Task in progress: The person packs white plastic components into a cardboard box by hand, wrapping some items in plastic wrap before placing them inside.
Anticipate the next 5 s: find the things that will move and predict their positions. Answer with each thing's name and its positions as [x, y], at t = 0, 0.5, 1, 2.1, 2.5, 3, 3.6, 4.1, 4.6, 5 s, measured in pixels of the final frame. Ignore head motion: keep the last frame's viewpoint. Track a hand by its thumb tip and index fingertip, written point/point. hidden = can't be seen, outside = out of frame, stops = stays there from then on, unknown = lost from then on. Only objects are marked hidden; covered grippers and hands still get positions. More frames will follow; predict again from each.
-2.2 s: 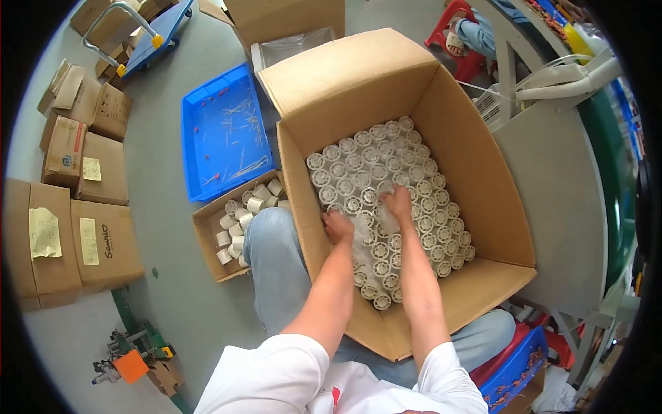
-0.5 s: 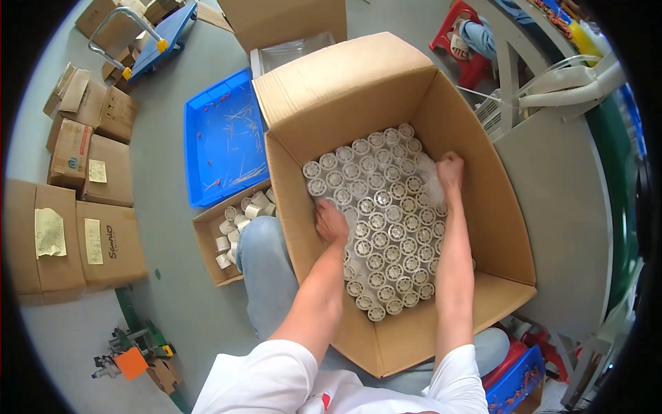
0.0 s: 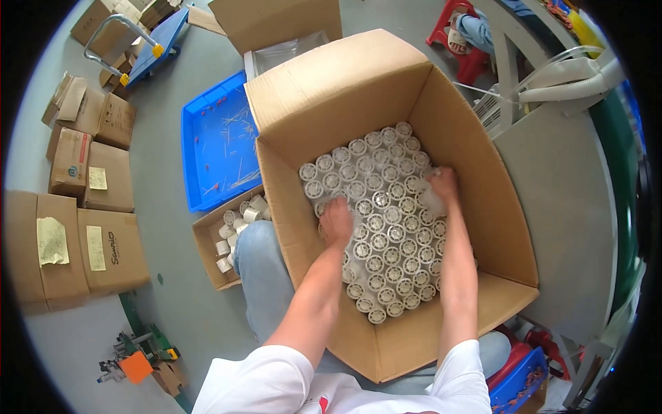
clear plastic wrap sheet: [385, 190] [375, 207] [380, 202] [383, 188] [366, 184] [359, 185] [381, 181] [389, 171] [372, 172] [373, 173]
left hand: [344, 206]/[343, 203] [345, 206]/[337, 202] [357, 209]/[356, 204] [373, 205]/[369, 201] [324, 188]/[317, 192] [322, 195]/[316, 194] [339, 184]/[331, 184] [332, 193]/[329, 186] [307, 172]/[299, 173] [313, 173]/[309, 177]
right hand: [431, 178]/[435, 172] [393, 219]/[395, 207] [392, 186]/[392, 175] [389, 169]/[388, 163] [391, 181]/[395, 174] [372, 173]/[376, 167] [408, 171]/[413, 162] [427, 160]/[428, 155] [416, 166]/[422, 159] [415, 166]/[422, 161]

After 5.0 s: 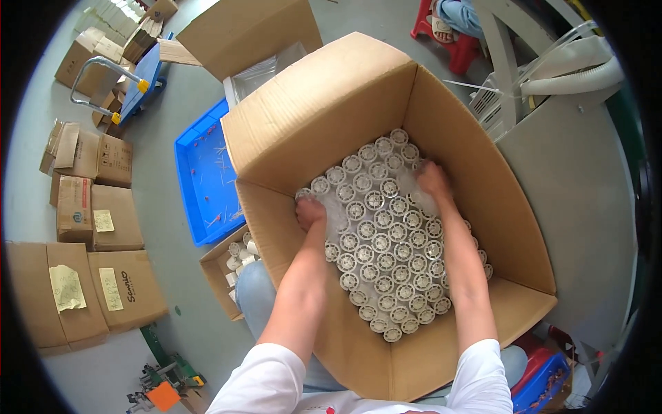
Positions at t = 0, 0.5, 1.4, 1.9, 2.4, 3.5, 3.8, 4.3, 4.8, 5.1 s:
clear plastic wrap sheet: [374, 188] [389, 176] [378, 173] [379, 164] [382, 170] [408, 196] [395, 190] [384, 192] [381, 189] [367, 176]
left hand: [313, 197]/[309, 201] [327, 185]/[322, 184] [328, 181]/[326, 180] [336, 181]/[333, 178] [348, 181]/[345, 174] [359, 196]/[356, 196] [381, 204]/[381, 199] [366, 183]/[363, 183] [355, 193]/[349, 185] [356, 191]/[353, 185]
right hand: [418, 175]/[425, 168] [423, 157]/[424, 151] [410, 149]/[413, 146] [402, 135]/[403, 131] [410, 138]/[411, 134] [444, 185]/[441, 181] [425, 175]/[430, 162] [406, 174]/[403, 163] [390, 169]/[392, 159] [378, 155]/[378, 143]

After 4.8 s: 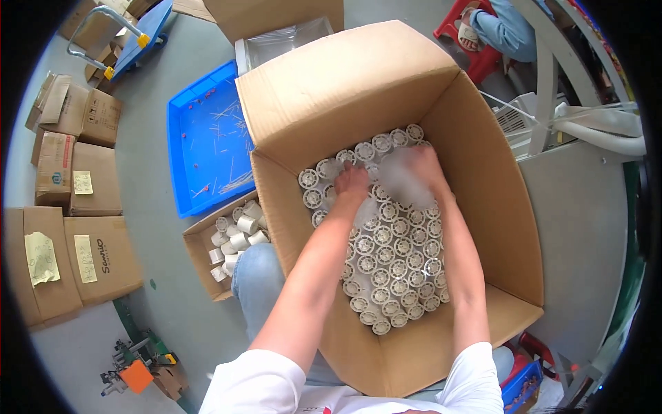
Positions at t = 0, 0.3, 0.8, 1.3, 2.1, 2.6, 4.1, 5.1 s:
clear plastic wrap sheet: [391, 181] [377, 165] [391, 159] [383, 167] [448, 228] [491, 322] [522, 351] [484, 314]
left hand: [363, 181]/[357, 172] [364, 179]/[361, 173] [363, 161]/[362, 154] [365, 162]/[365, 161] [425, 197]/[427, 192] [511, 285]/[508, 281] [404, 193]/[407, 175] [508, 283]/[508, 280]
right hand: [404, 163]/[406, 153] [393, 146]/[394, 134] [411, 138]/[411, 128] [399, 147]/[406, 139] [475, 221]/[475, 217] [525, 310]/[513, 305] [549, 335]/[558, 323] [503, 301]/[501, 294]

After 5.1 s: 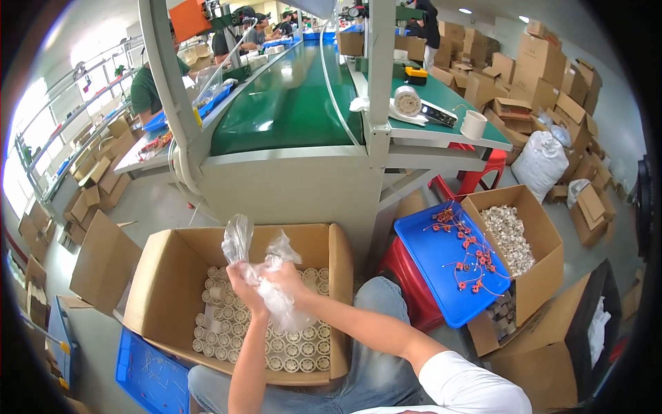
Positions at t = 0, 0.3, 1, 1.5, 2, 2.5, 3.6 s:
clear plastic wrap sheet: [271, 285] [268, 282] [313, 248] [330, 238] [297, 273] [279, 278] [230, 290]
left hand: [244, 264]/[245, 263] [235, 263]/[240, 266] [268, 292]/[269, 290] [309, 287]/[302, 276] [283, 263]/[284, 260] [272, 283]/[250, 267] [233, 284]/[248, 277]
right hand: [258, 269]/[258, 269] [265, 269]/[265, 268] [317, 217]/[314, 213] [334, 209]/[333, 205] [287, 256]/[279, 240] [276, 255]/[272, 257] [239, 321]/[224, 298]

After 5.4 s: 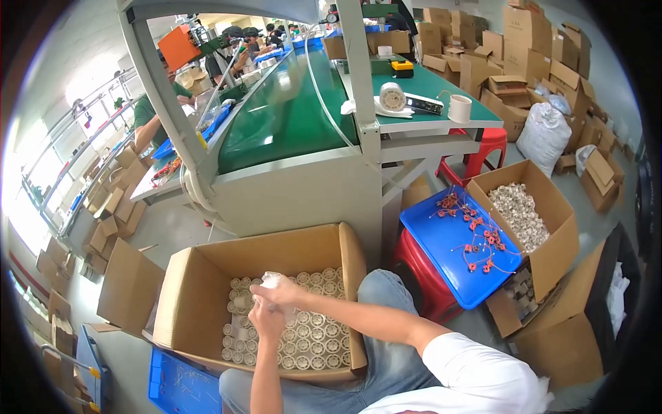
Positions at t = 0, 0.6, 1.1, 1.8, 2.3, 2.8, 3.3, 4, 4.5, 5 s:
clear plastic wrap sheet: [272, 290] [290, 271] [270, 290] [272, 285] [273, 288] [276, 284] [280, 281] [279, 286] [276, 305] [278, 286]
left hand: [276, 301]/[274, 296] [252, 288]/[248, 278] [233, 290]/[231, 279] [227, 290]/[224, 282] [238, 290]/[237, 281] [261, 291]/[246, 284] [263, 291]/[253, 279] [252, 288]/[254, 286] [256, 289]/[258, 289] [263, 287]/[269, 287]
right hand: [253, 292]/[261, 297] [286, 249]/[293, 251] [259, 278]/[266, 284] [270, 282]/[272, 284] [260, 287]/[263, 286] [269, 281]/[273, 282] [274, 274]/[276, 277] [264, 274]/[271, 269] [259, 294]/[257, 299] [273, 259]/[267, 280]

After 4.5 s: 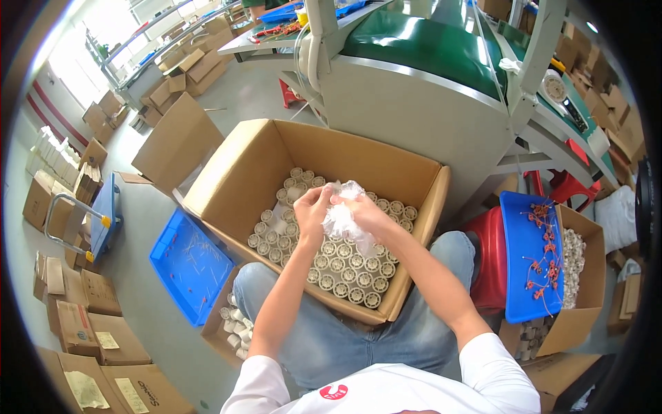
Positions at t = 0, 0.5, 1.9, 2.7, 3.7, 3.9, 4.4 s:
clear plastic wrap sheet: [345, 215] [358, 196] [348, 183] [347, 185] [335, 189] [350, 208] hidden
left hand: [330, 189]/[331, 190] [340, 190]/[346, 193] [350, 203]/[346, 191] [347, 197]/[333, 184] [340, 201]/[333, 192] [347, 228]/[338, 194] [374, 237]/[375, 204]
right hand: [335, 197]/[329, 201] [367, 165]/[350, 186] [368, 180]/[354, 167] [357, 181]/[354, 170] [336, 198]/[324, 189] [338, 221]/[336, 206] unknown

